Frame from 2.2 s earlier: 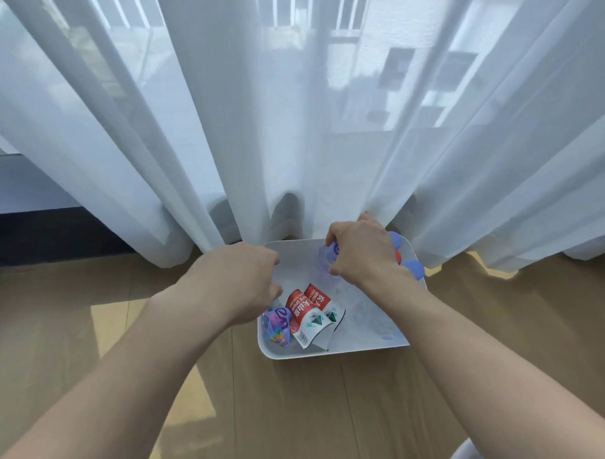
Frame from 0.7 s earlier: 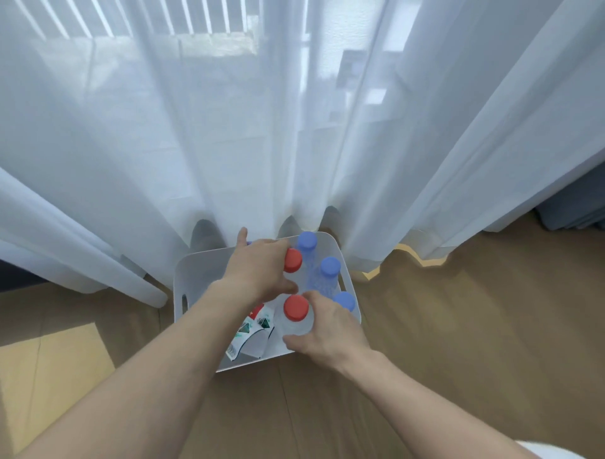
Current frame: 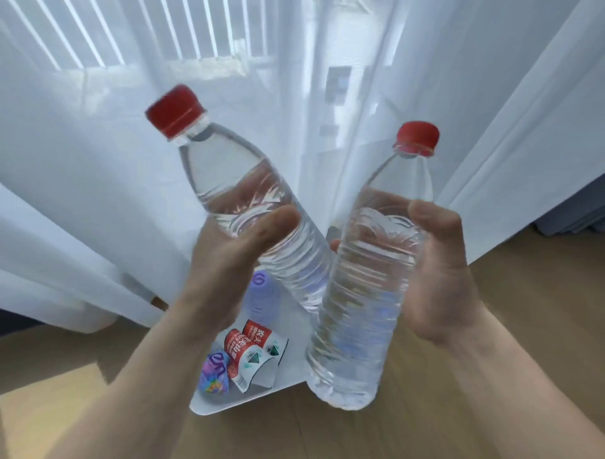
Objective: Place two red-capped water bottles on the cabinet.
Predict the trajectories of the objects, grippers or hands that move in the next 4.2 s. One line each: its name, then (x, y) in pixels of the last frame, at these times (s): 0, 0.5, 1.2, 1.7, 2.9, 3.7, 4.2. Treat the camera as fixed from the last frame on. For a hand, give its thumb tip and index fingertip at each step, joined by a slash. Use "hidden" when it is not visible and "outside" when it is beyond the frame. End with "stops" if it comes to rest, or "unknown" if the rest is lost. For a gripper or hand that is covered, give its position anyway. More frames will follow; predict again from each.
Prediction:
red-capped clear water bottle: (255, 208) (207, 384) hidden hidden hidden hidden hidden
red-capped clear water bottle: (373, 274) (365, 346) hidden hidden hidden hidden hidden
left hand: (304, 218)/(296, 197) (232, 253)/(260, 278) unknown
right hand: (387, 221)/(351, 221) (352, 201)/(288, 274) unknown

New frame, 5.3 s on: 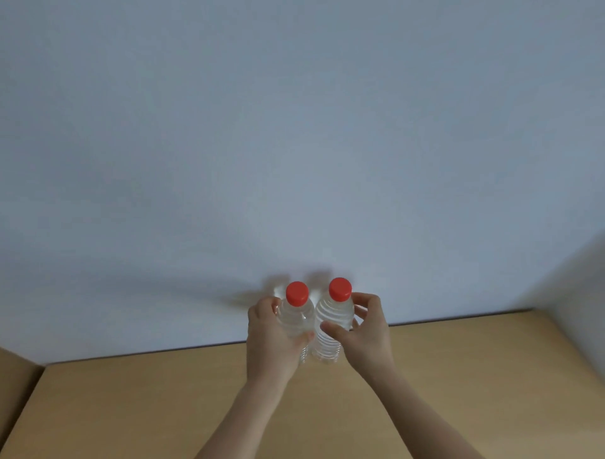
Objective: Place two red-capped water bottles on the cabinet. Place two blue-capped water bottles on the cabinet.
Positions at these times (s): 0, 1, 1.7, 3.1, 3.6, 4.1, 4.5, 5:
red-capped clear water bottle: (296, 322) (317, 371) stops
left hand: (313, 332)/(282, 304) outside unknown
right hand: (320, 326)/(346, 297) outside unknown

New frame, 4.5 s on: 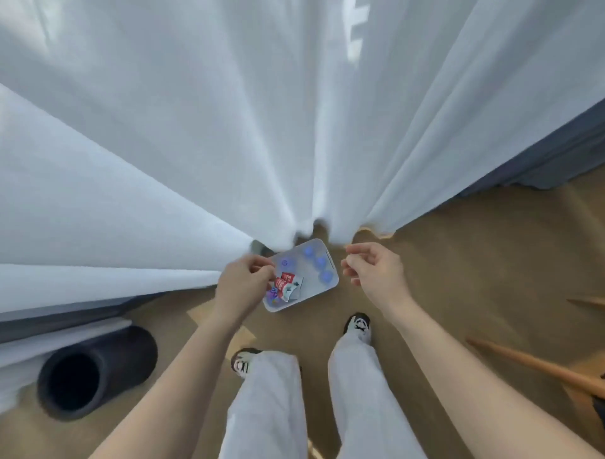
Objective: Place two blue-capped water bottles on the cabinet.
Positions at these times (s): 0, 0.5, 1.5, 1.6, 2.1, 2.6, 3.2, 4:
slim blue-capped water bottle: (307, 254) (307, 254) (322, 251) (328, 262) outside hidden hidden hidden
left hand: (270, 271)/(279, 271) (293, 281)/(276, 268) (282, 271)/(278, 250) (273, 262)/(275, 245) unknown
right hand: (351, 259)/(345, 253) (314, 259)/(318, 246) (311, 248)/(316, 231) (314, 238)/(318, 233) unknown

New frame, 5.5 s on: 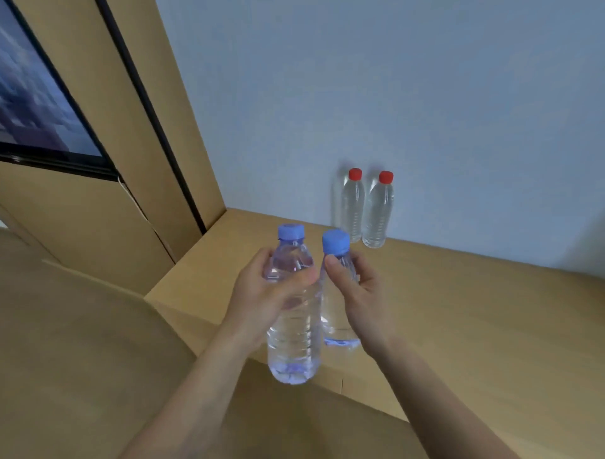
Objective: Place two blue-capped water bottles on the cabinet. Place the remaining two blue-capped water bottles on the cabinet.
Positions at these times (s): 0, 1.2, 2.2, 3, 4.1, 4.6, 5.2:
ribbed water bottle with logo on blue cap: (292, 308) (360, 237) hidden hidden hidden hidden hidden
slim blue-capped water bottle: (338, 292) (369, 229) hidden hidden hidden hidden hidden
left hand: (319, 273)/(307, 258) (359, 223)/(348, 205) outside unknown
right hand: (325, 259)/(321, 262) (366, 222)/(375, 211) unknown

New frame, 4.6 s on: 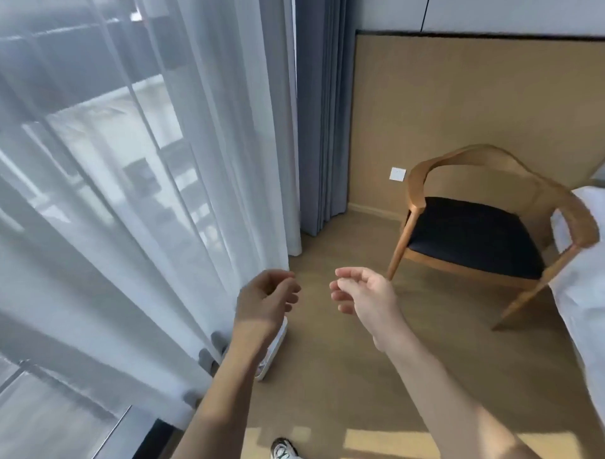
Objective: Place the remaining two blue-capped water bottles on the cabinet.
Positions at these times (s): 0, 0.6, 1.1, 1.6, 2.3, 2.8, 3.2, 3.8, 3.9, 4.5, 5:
slim blue-capped water bottle: (266, 319) (266, 319) (266, 319) (266, 319) (256, 304) (223, 231) (181, 225) outside hidden hidden hidden
slim blue-capped water bottle: (277, 323) (277, 323) (277, 323) (277, 323) (271, 299) (245, 231) (198, 207) outside outside hidden hidden
left hand: (289, 282)/(298, 278) (224, 211)/(228, 207) (247, 266)/(251, 267) (261, 318)/(260, 305) (258, 297)/(252, 297) (208, 197)/(218, 210) (125, 176)/(160, 196) unknown
right hand: (343, 281)/(333, 273) (264, 211)/(259, 208) (278, 254)/(275, 253) (276, 320)/(274, 308) (269, 297)/(269, 292) (232, 204)/(229, 215) (156, 175)/(156, 196) unknown

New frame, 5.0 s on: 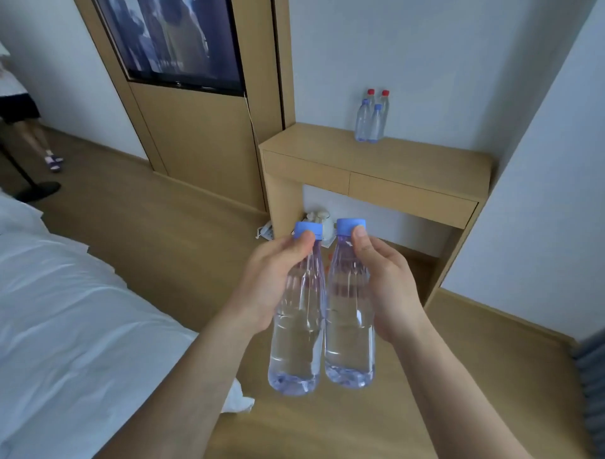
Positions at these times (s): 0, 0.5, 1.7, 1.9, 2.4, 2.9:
slim blue-capped water bottle: (299, 312) (258, 169) (334, 97) (342, 94) (355, 111) (358, 115)
slim blue-capped water bottle: (350, 307) (291, 182) (347, 112) (353, 109) (365, 117) (368, 116)
left hand: (317, 233)/(330, 244) (273, 137)/(281, 149) (343, 99)/(343, 95) (348, 100)/(349, 95) (360, 114)/(360, 113) (361, 118)/(361, 115)
right hand: (355, 227)/(328, 248) (291, 139)/(284, 156) (347, 100)/(350, 100) (352, 101)/(356, 99) (364, 114)/(366, 111) (367, 111)/(369, 109)

